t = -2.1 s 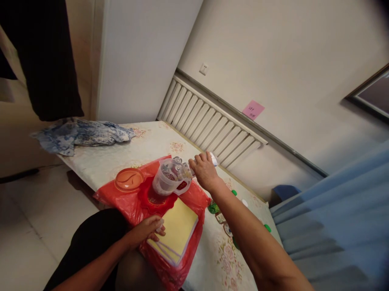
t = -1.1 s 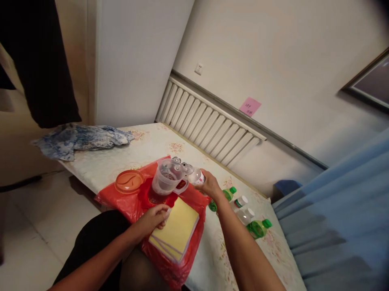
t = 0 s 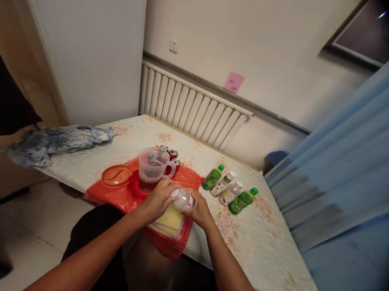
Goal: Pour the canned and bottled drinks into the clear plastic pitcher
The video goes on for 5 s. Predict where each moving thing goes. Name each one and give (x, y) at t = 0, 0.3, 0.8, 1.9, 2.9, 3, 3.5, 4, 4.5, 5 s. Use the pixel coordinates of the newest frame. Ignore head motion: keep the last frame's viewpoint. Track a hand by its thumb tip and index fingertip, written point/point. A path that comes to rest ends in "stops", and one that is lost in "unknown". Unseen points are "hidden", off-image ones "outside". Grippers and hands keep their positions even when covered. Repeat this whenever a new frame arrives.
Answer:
clear plastic drink bottle: (184, 200) (187, 198) (192, 173) (183, 157) stops
green tea bottle: (243, 201) (243, 201) (243, 201) (243, 201) (249, 195) (250, 197) (225, 211) (201, 208) (179, 163) (171, 148)
white bottle cap: (175, 194) (180, 189) (198, 161) (186, 149) stops
green bottle cap: (254, 192) (254, 192) (254, 192) (254, 192) (254, 188) (254, 189) (217, 194) (190, 190) (167, 205) (165, 207)
left hand: (173, 195)/(181, 188) (179, 195)/(184, 181) (172, 207)/(176, 205) (170, 207)/(173, 209) (174, 206)/(173, 207) (174, 205)/(173, 208) (200, 198)/(204, 185) (191, 193)/(193, 189) (168, 209)/(172, 204) (168, 211)/(172, 205)
right hand: (182, 210)/(183, 191) (183, 209)/(184, 189) (189, 174)/(193, 169) (186, 171)/(192, 164) (238, 197)/(244, 197) (238, 198)/(243, 199) (212, 217)/(213, 202) (195, 213)/(195, 198) (194, 175)/(192, 163) (186, 157)/(183, 150)

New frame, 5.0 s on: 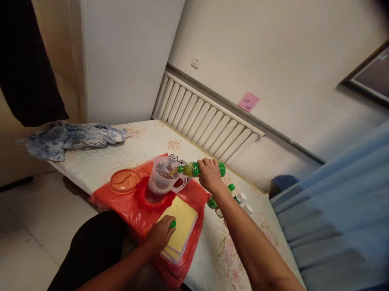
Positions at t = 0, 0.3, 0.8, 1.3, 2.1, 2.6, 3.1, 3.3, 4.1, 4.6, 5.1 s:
green tea bottle: (202, 169) (201, 167) (200, 162) (200, 161) (200, 163) (195, 176) (194, 213) (195, 218) (200, 229) (211, 199) (203, 177)
green bottle cap: (173, 224) (173, 224) (173, 224) (173, 223) (173, 224) (174, 223) (182, 205) (186, 210) (202, 213) (222, 185) (211, 166)
left hand: (173, 227)/(177, 220) (173, 227)/(177, 221) (173, 227)/(176, 221) (173, 227)/(177, 220) (173, 227)/(177, 220) (172, 227)/(178, 218) (179, 207)/(179, 199) (183, 211)/(185, 204) (192, 216)/(200, 204) (180, 221)/(183, 220) (178, 224)/(180, 225)
right hand: (200, 172)/(198, 164) (199, 169)/(195, 162) (197, 164)/(193, 160) (195, 161)/(192, 159) (196, 166)/(193, 160) (199, 182)/(198, 169) (197, 224)/(193, 205) (197, 227)/(194, 210) (197, 239)/(196, 215) (207, 204)/(210, 195) (200, 179)/(203, 175)

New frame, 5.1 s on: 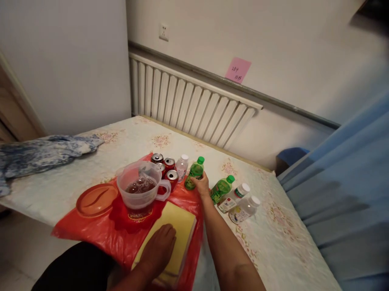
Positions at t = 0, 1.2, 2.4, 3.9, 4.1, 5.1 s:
clear plastic drink bottle: (244, 210) (247, 211) (210, 263) (174, 171) (171, 168) (168, 162)
white bottle cap: (255, 201) (256, 199) (207, 259) (155, 239) stops
left hand: (172, 236)/(175, 236) (175, 233)/(175, 235) (200, 250)/(212, 240) (163, 240)/(165, 233) stops
right hand: (191, 177)/(195, 171) (241, 213)/(253, 213) (199, 260)/(204, 234) (179, 171)/(170, 161) (174, 169)/(167, 160) (161, 165)/(158, 162)

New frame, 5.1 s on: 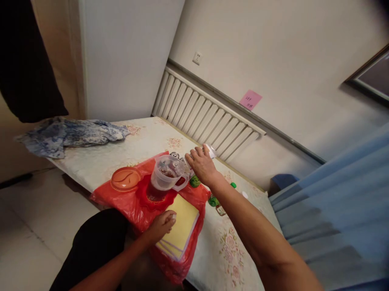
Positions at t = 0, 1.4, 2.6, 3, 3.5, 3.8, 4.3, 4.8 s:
clear plastic drink bottle: (198, 158) (198, 215) (204, 191) (196, 182) (193, 182) stops
white-labelled tea bottle with green neck band: (221, 209) (221, 209) (221, 209) (221, 209) (221, 209) (221, 209) (229, 202) (220, 213)
white bottle cap: (173, 217) (195, 208) (214, 180) (205, 172) (201, 173) stops
white bottle cap: (245, 194) (245, 194) (245, 194) (245, 194) (245, 194) (245, 194) (244, 194) (234, 201)
left hand: (177, 220)/(177, 217) (191, 210)/(197, 201) (179, 219)/(181, 219) (177, 220)/(178, 223) (177, 220)/(178, 223) (179, 219)/(179, 223) (180, 218)/(178, 222) (185, 216)/(186, 213)
right hand: (190, 160)/(187, 157) (198, 225)/(199, 205) (201, 195)/(206, 186) (193, 184)/(199, 177) (190, 186)/(199, 179) (208, 201)/(215, 198) (226, 203)/(232, 201) (218, 217)/(224, 209)

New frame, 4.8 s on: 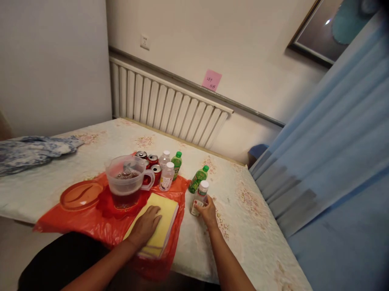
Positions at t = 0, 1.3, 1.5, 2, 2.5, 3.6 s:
white-labelled tea bottle with green neck band: (199, 199) (172, 182) (166, 170) (160, 161) (156, 154) (159, 174)
white bottle cap: (204, 185) (135, 217) (132, 225) (132, 224) (132, 225) hidden
left hand: (160, 214)/(162, 210) (147, 211)/(143, 215) (147, 221)/(144, 221) (146, 224)/(144, 222) (146, 224)/(144, 222) unknown
right hand: (196, 203)/(201, 195) (173, 189)/(172, 175) (171, 175)/(167, 161) (170, 162)/(161, 153) (161, 155)/(153, 151) (161, 185)/(160, 167)

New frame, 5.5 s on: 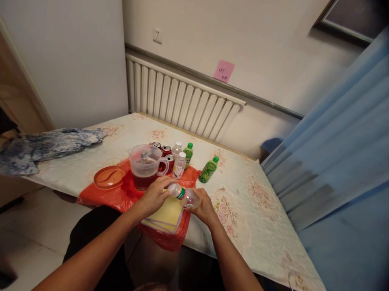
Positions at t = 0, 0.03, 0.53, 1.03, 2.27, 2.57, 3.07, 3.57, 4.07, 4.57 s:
white-labelled tea bottle with green neck band: (187, 196) (187, 197) (191, 197) (197, 169) (194, 162) stops
green tea bottle: (208, 170) (208, 170) (208, 170) (208, 170) (208, 170) (208, 170) (208, 168) (203, 188) (198, 211) (198, 214)
white bottle cap: (172, 188) (172, 188) (181, 184) (203, 155) (199, 150) stops
left hand: (171, 191)/(179, 183) (171, 191)/(179, 183) (174, 191)/(182, 178) (170, 200)/(174, 198) (169, 204)/(173, 203) (169, 204)/(172, 205) (170, 203)/(172, 205) (172, 200)/(174, 199) (195, 199)/(204, 193) (198, 203)/(198, 201)
right hand: (185, 207)/(187, 193) (185, 207)/(187, 193) (185, 209)/(189, 191) (194, 176)/(198, 167) unknown

